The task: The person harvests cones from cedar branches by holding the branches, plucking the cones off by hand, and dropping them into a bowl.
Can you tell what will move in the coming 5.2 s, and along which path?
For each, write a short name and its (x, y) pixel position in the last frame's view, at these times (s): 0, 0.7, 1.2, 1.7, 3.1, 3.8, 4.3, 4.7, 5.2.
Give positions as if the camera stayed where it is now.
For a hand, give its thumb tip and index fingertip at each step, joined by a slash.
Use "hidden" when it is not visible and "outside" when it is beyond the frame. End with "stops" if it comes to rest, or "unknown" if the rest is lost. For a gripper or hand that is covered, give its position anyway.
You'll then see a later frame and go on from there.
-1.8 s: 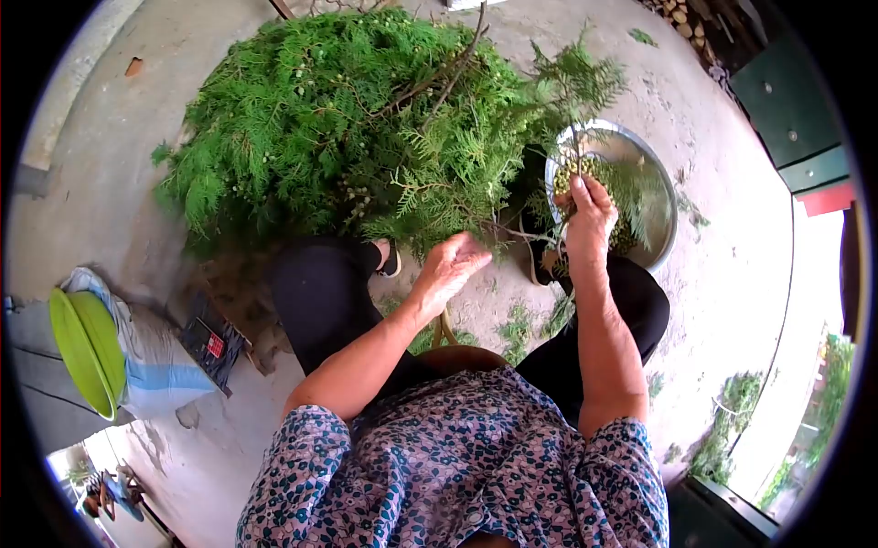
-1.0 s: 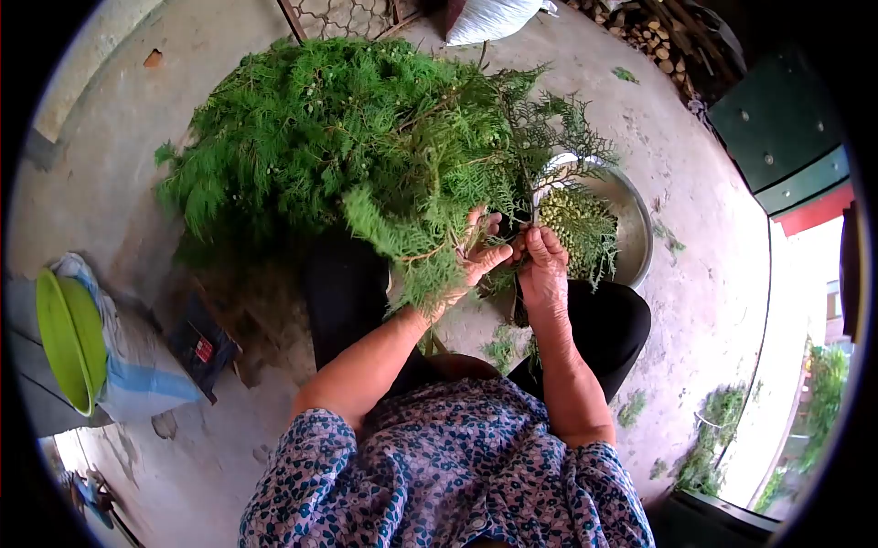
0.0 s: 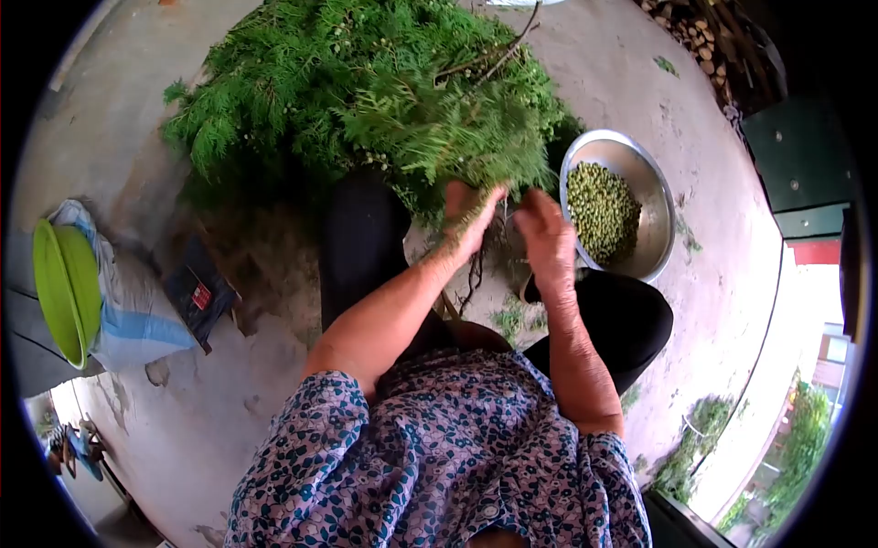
forked cedar branch with sparse foliage: (464, 158) (472, 159) (519, 169) (523, 148) (755, 345) (746, 468) (699, 435) stops
left hand: (507, 182)/(504, 187) (491, 185)/(486, 174) (533, 210)/(502, 181) (529, 175)/(525, 172) (518, 257)/(519, 248) (536, 294)/(531, 289) (545, 229)/(540, 217) (456, 83)/(456, 84) (406, 54)/(410, 57)
right hand: (528, 208)/(528, 196) (477, 250)/(500, 206) (523, 238)/(522, 240) (513, 233)/(546, 199) (716, 372)/(702, 378) (725, 446)/(721, 452) (712, 276)/(712, 269) (630, 170)/(623, 163) (536, 186)/(533, 185)

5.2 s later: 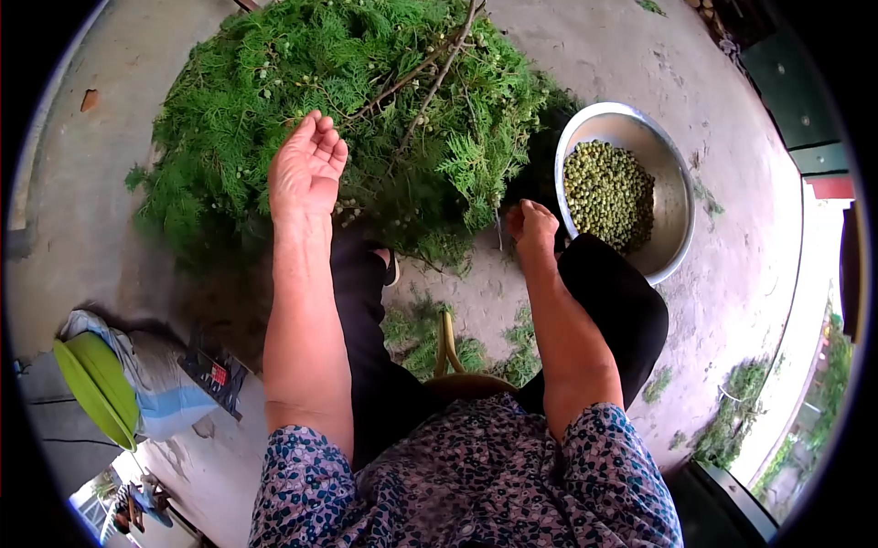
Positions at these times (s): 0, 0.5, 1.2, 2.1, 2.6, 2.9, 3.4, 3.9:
leafy cedar branch with cones: (480, 162) (487, 157) (497, 157) (499, 156) (491, 151) (497, 155) (483, 157) (485, 156)
left hand: (308, 116)/(315, 115) (383, 96)/(394, 92) (500, 127)/(503, 102) (509, 107)/(513, 108) (494, 97)/(505, 98) (499, 103)/(499, 109) (499, 111)/(507, 113) (485, 91)/(491, 84)
right hand: (526, 203)/(521, 201) (504, 175)/(512, 171) (518, 99)/(510, 115) (531, 90)/(520, 90) (551, 80)/(539, 79) (514, 95)/(516, 88) (505, 101)/(508, 85) (543, 84)/(531, 78)

